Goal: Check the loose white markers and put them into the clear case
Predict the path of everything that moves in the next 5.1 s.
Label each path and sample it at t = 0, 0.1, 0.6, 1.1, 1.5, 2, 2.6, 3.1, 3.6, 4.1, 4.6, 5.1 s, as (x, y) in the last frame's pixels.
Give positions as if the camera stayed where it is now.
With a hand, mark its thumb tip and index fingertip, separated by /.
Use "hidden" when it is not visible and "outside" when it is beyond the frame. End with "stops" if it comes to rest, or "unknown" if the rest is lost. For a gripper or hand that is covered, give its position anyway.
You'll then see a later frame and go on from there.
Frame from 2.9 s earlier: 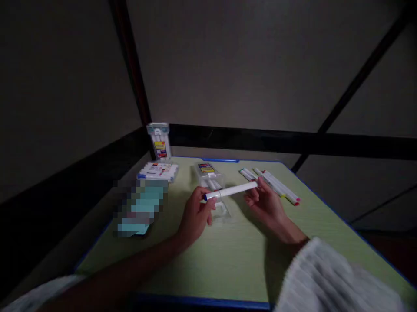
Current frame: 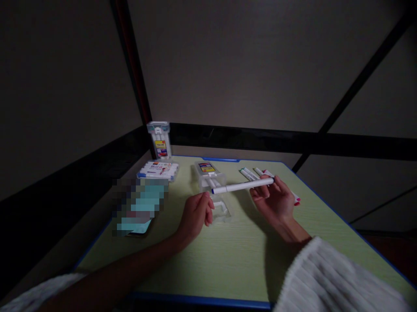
white marker with blue ends: (242, 186) (240, 186) (235, 188) (229, 189) (222, 193) (216, 198) (214, 194) (208, 183) stops
white marker with green ends: (248, 176) (248, 176) (248, 176) (248, 176) (248, 176) (248, 176) (248, 176) (248, 176) (248, 176) (248, 176) (248, 176) (257, 183)
left hand: (212, 190)/(212, 208) (212, 190)/(212, 208) (212, 191)/(213, 208) (212, 191)/(213, 207) (212, 190)/(213, 207) (212, 191)/(215, 205) (211, 191)/(211, 193) (211, 194)/(210, 193) (212, 198)/(212, 203) (217, 205)/(215, 211) stops
right hand: (273, 174)/(267, 178) (272, 175)/(264, 179) (263, 182)/(254, 181) (249, 195)/(242, 188) (232, 208)/(225, 199) (220, 218)/(216, 206) (219, 216)/(215, 203) (220, 215)/(216, 205) (226, 209)/(224, 208) (262, 183)/(260, 184) (261, 188)/(266, 189) (260, 189)/(264, 190)

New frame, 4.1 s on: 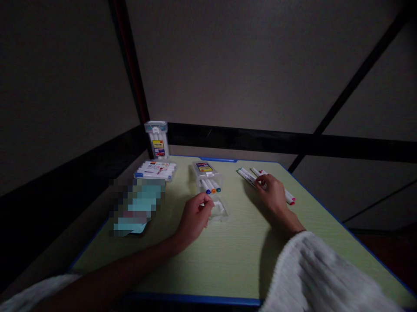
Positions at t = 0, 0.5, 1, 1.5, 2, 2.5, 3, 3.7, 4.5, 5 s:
white marker with green ends: (250, 181) (250, 181) (252, 182) (252, 180) (257, 166) (225, 187) (225, 193) stops
left hand: (213, 203)/(211, 209) (213, 204)/(212, 210) (213, 205)/(212, 210) (213, 204)/(211, 209) (211, 204)/(210, 209) (206, 193)/(206, 190) (201, 186)/(209, 196) (205, 187)/(210, 198) stops
right hand: (257, 182)/(256, 183) (257, 187)/(262, 188) (256, 188)/(259, 189) (258, 182)/(260, 183) (274, 168)/(278, 176) (248, 182)/(251, 191) (237, 189)/(240, 195) (245, 180)/(238, 193) stops

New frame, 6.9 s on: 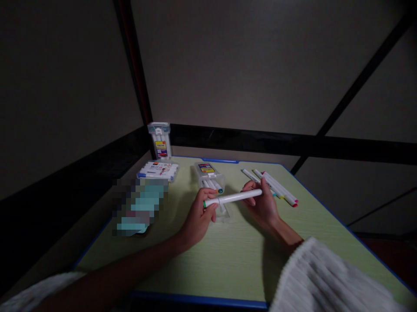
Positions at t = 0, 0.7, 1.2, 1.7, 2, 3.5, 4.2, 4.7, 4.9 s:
right hand: (261, 176)/(246, 191) (254, 178)/(245, 190) (252, 181)/(244, 188) (253, 180)/(246, 187) (253, 181)/(247, 186) (246, 185)/(243, 189) (249, 188)/(243, 187) stops

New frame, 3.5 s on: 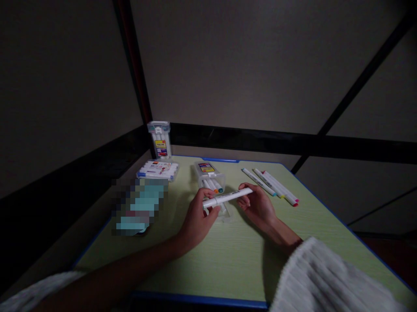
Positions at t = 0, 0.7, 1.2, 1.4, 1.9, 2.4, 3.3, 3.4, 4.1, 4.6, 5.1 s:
left hand: (217, 207)/(215, 196) (217, 207)/(215, 197) (217, 206)/(217, 198) (216, 199)/(218, 202) (212, 196)/(218, 202) (214, 199)/(216, 203) (215, 202)/(213, 197) (215, 203)/(213, 196) (215, 205)/(213, 196) stops

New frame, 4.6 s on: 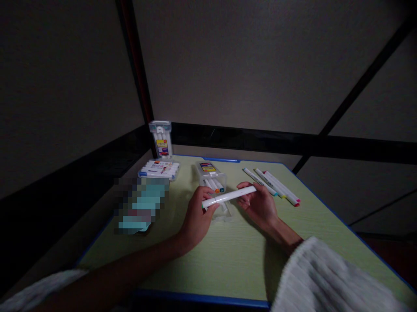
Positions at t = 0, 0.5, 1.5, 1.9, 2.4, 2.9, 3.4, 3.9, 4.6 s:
left hand: (216, 205)/(214, 195) (216, 205)/(214, 195) (217, 207)/(215, 193) (217, 207)/(215, 193) (216, 206)/(215, 193) (217, 206)/(215, 193) (218, 207)/(216, 194) (218, 208)/(217, 193) (211, 195)/(217, 197)

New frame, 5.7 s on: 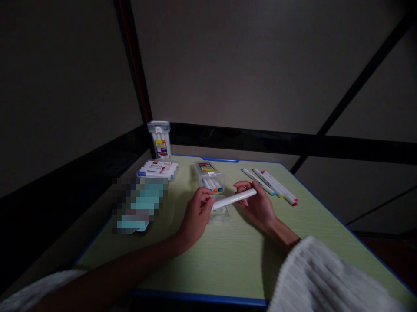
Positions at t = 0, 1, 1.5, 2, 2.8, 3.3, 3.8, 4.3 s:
left hand: (215, 199)/(214, 198) (216, 200)/(214, 198) (215, 200)/(214, 198) (213, 200)/(214, 199) (217, 202)/(215, 198) (218, 204)/(215, 197) (218, 206)/(215, 198) (216, 207)/(215, 198)

